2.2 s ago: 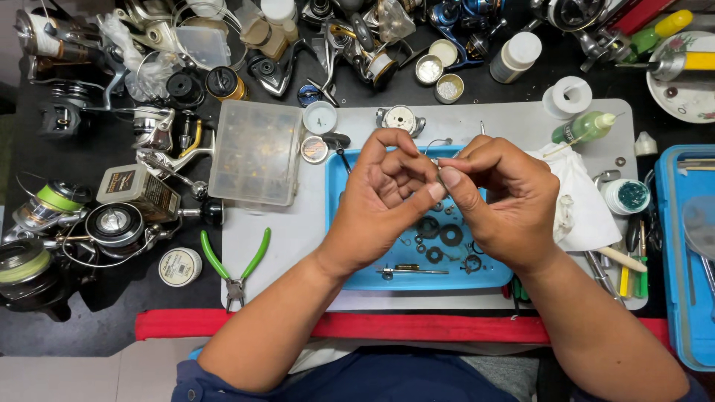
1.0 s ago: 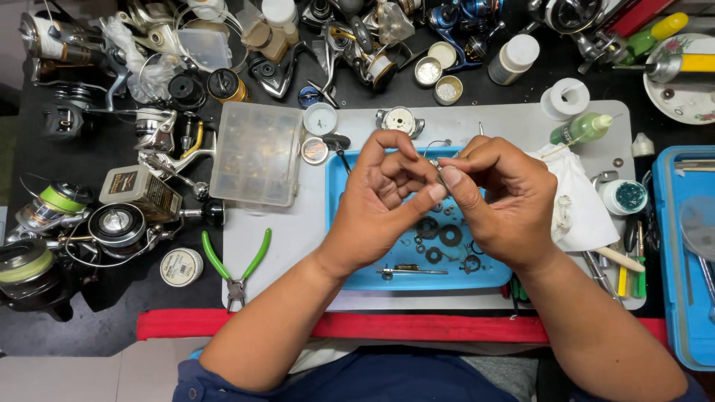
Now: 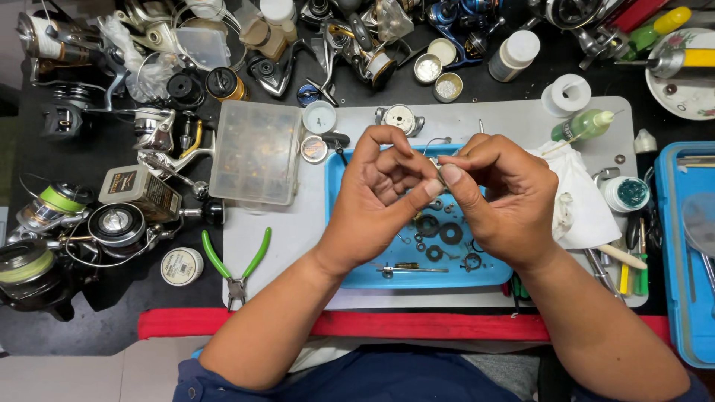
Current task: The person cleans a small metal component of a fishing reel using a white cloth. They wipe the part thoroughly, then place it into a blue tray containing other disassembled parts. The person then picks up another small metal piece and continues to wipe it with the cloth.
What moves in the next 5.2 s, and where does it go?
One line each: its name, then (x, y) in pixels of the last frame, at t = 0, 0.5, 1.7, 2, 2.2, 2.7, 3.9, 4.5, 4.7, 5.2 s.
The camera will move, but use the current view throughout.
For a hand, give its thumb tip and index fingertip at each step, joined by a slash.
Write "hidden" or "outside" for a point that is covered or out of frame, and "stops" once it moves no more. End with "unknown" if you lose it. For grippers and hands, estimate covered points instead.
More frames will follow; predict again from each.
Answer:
tiny metal reel part: hidden (429, 164) (425, 163) (428, 165) (433, 169) (433, 163) (435, 161) (435, 179) (433, 177) (429, 168)
left hand: (434, 187)/(407, 152) (418, 163)/(425, 150) (419, 165)/(424, 153) (423, 167)/(427, 157) (427, 170)/(429, 158) (427, 178)/(401, 133) (435, 184)/(407, 143) (430, 181)/(414, 147) (428, 181)/(424, 153) (423, 172)/(430, 165)
right hand: (447, 164)/(452, 169) (462, 155)/(460, 152) (454, 151)/(456, 149) (454, 154)/(456, 150) (448, 162)/(452, 157) (445, 167)/(449, 167) (444, 163)/(450, 167) (475, 145)/(483, 136) (467, 158)/(477, 146) (462, 158)/(466, 146)

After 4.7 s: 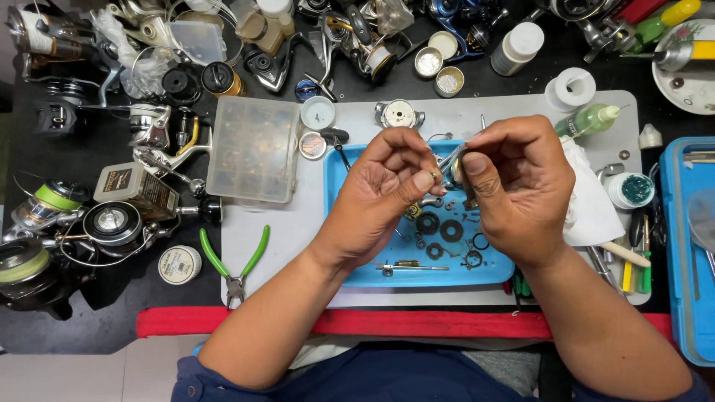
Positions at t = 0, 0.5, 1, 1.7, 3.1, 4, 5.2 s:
silver-blue fishing reel body: (457, 165) (452, 167) (447, 170) (446, 183) (450, 181) (448, 180) (457, 168)
left hand: (428, 178)/(424, 149) (423, 169)/(431, 162) (425, 172)/(425, 168) (433, 176)/(411, 156) (438, 184)/(414, 160) (431, 178)/(405, 152) (430, 175)/(429, 146)
right hand: (469, 155)/(479, 142) (463, 154)/(467, 142) (454, 156)/(459, 149) (443, 166)/(451, 161) (443, 164)/(452, 162) (442, 165)/(451, 165) (473, 144)/(485, 147)

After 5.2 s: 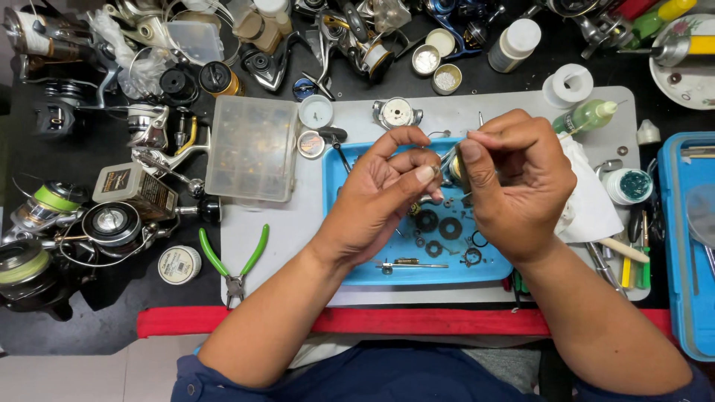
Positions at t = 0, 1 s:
left hand: (428, 173)/(427, 144) (425, 169)/(430, 167)

